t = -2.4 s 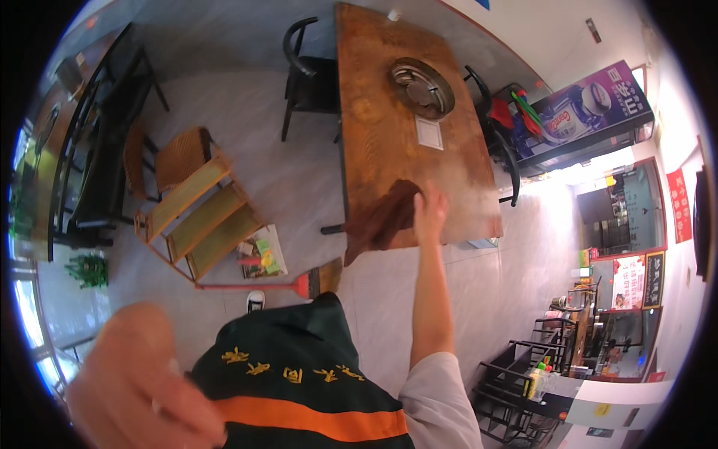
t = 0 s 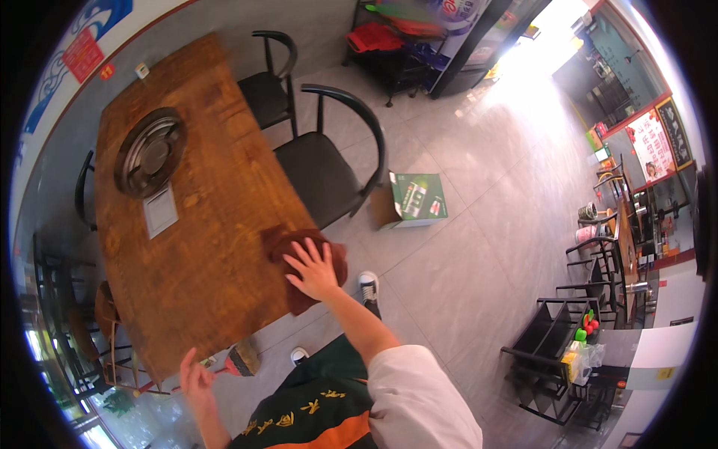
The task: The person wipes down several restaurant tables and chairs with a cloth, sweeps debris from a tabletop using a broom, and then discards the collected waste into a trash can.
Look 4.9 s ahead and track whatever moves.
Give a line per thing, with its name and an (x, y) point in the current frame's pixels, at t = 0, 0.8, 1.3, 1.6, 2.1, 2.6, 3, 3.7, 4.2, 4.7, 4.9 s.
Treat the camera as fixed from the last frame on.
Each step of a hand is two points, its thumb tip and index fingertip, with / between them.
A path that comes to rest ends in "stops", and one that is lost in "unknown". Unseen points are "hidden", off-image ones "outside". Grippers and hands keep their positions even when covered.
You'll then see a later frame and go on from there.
brown cleaning cloth: (303, 264) (291, 241) (275, 267) (270, 254) (271, 208) (221, 114) (204, 110) (152, 106) (209, 79) (210, 89) (202, 63)
green cardboard box: (411, 200) (413, 192) (422, 139) (430, 100) hidden hidden hidden hidden hidden hidden hidden
left hand: (197, 365)/(193, 347) (289, 248)/(276, 233) (285, 270)/(266, 271) (281, 252)/(263, 259) (275, 195)/(262, 207) (219, 102)/(211, 104) (198, 143)/(194, 142) (203, 153)/(198, 151) (265, 83)/(249, 80) (304, 83)/(317, 97) (301, 76)/(312, 91)
right hand: (290, 276)/(288, 256) (385, 216)/(397, 208) (446, 148)/(445, 152) (450, 103)/(447, 109) (320, 37)/(314, 38) (223, 91)/(212, 92) (203, 112)/(188, 114) (157, 101)/(148, 103) (218, 85)/(205, 83) (213, 85)/(204, 90) (200, 59)/(191, 60)

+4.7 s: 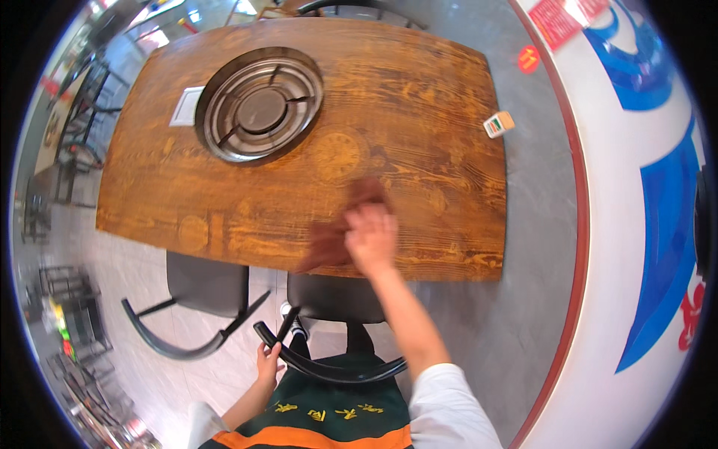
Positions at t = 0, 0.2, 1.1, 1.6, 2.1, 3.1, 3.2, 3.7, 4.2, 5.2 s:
brown cleaning cloth: (348, 227) (455, 239) (341, 224) (364, 112) (339, 72) (366, 65) (321, 58) (285, 38) (470, 67) (458, 216)
metal burner ring: (259, 104) (259, 104) (259, 104) (259, 104) (261, 87) (213, 72) (208, 70) (241, 67) (271, 93) (270, 94)
black chair with curved back: (334, 309) (334, 309) (313, 296) (332, 305) stops
left hand: (278, 345)/(265, 343) (285, 350)/(273, 345) (258, 349)/(254, 349) (246, 294)/(220, 283) (272, 133)/(269, 126) (215, 102)/(210, 108) (206, 96)/(202, 106) (255, 109)/(248, 104) (303, 136)/(304, 130) (360, 255)/(356, 227)
right hand: (354, 235)/(353, 216) (465, 239)/(475, 223) (330, 220)/(337, 197) (362, 108)/(349, 93) (324, 75)/(314, 64) (353, 76)/(340, 70) (301, 64)/(290, 63) (274, 33)/(272, 27) (470, 56)/(476, 53) (419, 251)/(432, 228)

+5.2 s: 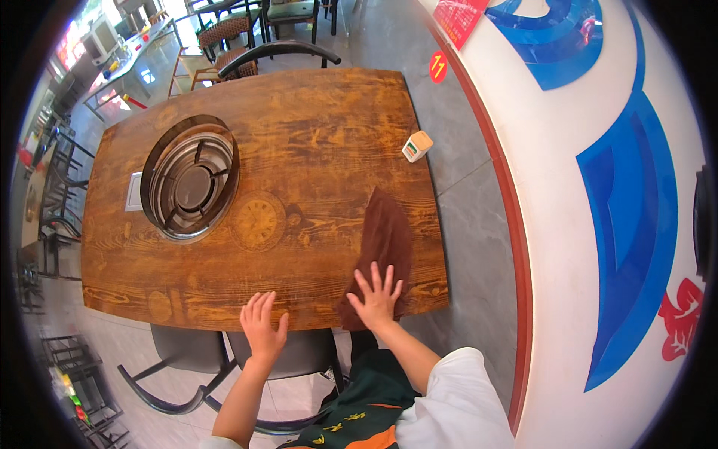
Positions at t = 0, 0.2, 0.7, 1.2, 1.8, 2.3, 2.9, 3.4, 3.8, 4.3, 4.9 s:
brown cleaning cloth: (381, 256) (309, 273) (291, 188) (390, 136) (443, 277) (431, 21) (480, 149) (497, 432) outside (439, 383) (300, 241)
small toothpick holder: (417, 146) (417, 146) (405, 133) (336, 153) stops
left hand: (284, 315)/(272, 293) (340, 259)/(334, 231) (404, 151)/(411, 123) (342, 168)/(339, 140) (294, 300)/(270, 269) (247, 310)/(220, 291) (235, 376)/(211, 357) (270, 424)/(257, 410) (285, 429)/(280, 418) (237, 419)/(216, 403) (217, 434)/(195, 418)
right hand: (349, 298)/(357, 274) (283, 302)/(278, 279) (269, 197)/(265, 177) (380, 129)/(391, 117) (442, 280)/(439, 275) (432, 40)/(432, 33) (471, 167)/(475, 159) (483, 446)/(494, 441) outside (451, 389)/(458, 369) (292, 254)/(296, 234)

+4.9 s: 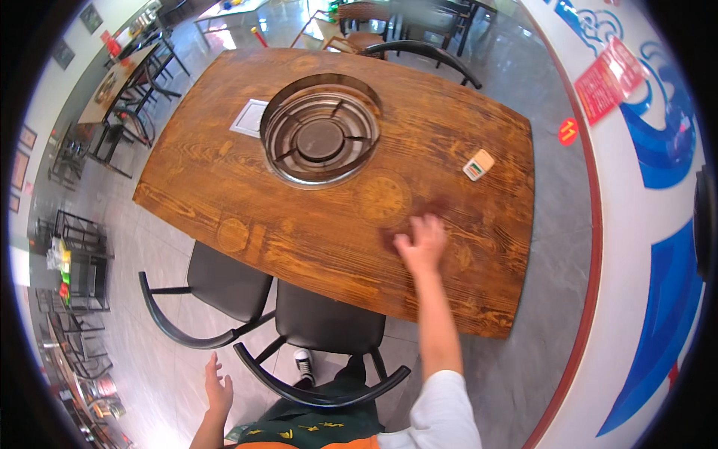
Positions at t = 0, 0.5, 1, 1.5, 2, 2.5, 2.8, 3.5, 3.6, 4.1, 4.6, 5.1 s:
brown cleaning cloth: (417, 228) (343, 252) (156, 176) (218, 231) (501, 323) (341, 342) (314, 317) (302, 330) (302, 364) (314, 343) hidden hidden
left hand: (227, 378)/(213, 353) (192, 316)/(186, 295) (145, 327)/(136, 314) (176, 334)/(165, 316) (278, 374)/(270, 370) (288, 403)/(276, 394) (268, 392)/(246, 387) (268, 395)/(242, 383) (268, 394)/(242, 382) (264, 394)/(239, 383) (261, 393)/(237, 381) (259, 391)/(235, 380)
right hand: (405, 237)/(416, 221) (337, 256)/(350, 237) (151, 190)/(152, 177) (231, 251)/(224, 237) (488, 346)/(508, 330) (349, 350)/(347, 333) (322, 333)/(315, 318) (302, 341)/(296, 337) (307, 375)/(303, 373) (324, 360)/(322, 355) (369, 304)/(366, 294) (400, 306)/(401, 299)

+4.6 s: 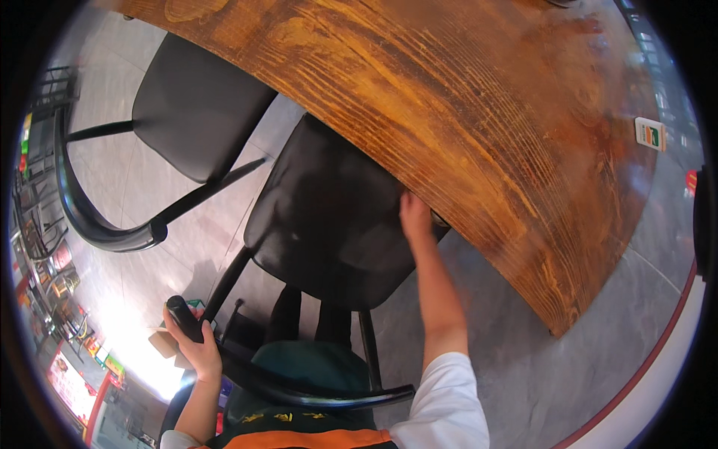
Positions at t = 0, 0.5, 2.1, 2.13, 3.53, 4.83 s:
brown cleaning cloth: hidden hidden (255, 174) (255, 156) (208, 4) (151, 249)
black chair with curved back: (331, 224) (344, 230) (372, 227) stops
black chair with curved back: (196, 110) (196, 110) (196, 110) (196, 110) (163, 95) (162, 96)
left hand: (203, 325)/(166, 306) (200, 321)/(163, 303) (101, 232)/(110, 230) (94, 223)/(102, 222) (82, 193)/(75, 185) (107, 185)/(101, 173)
right hand: (402, 202)/(404, 185) (442, 221)/(446, 212) (253, 209)/(261, 154) (253, 187)/(264, 139) (199, 21)/(200, 16) (151, 286)/(162, 244)

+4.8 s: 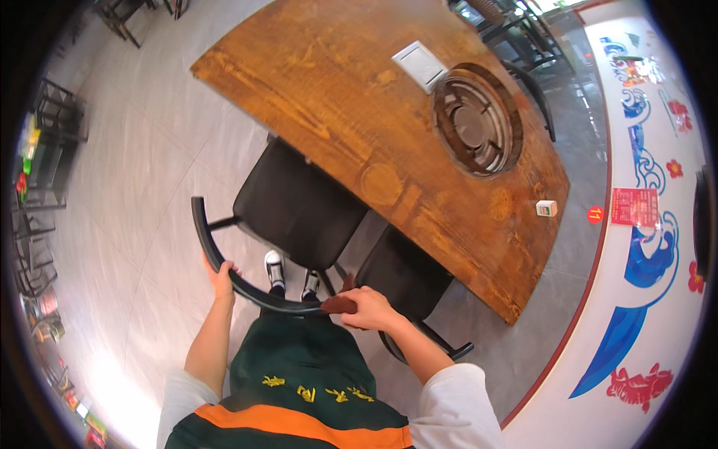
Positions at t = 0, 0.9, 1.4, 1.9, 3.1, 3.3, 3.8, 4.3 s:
brown cleaning cloth: (340, 301) (285, 56) (286, 99) (305, 0) (361, 21) (440, 48) (428, 16) outside
black chair with curved back: (294, 211) (282, 254) stops
left hand: (229, 264)/(205, 251) (122, 250)/(117, 245) (111, 122)/(112, 108) (166, 12)/(173, 4) outside outside outside outside
right hand: (347, 317)/(345, 297) (267, 47)/(280, 33) (302, 86)/(322, 77) (281, 3)/outside (370, 21)/(384, 37) (449, 50)/(463, 68) (441, 18)/(449, 24) outside

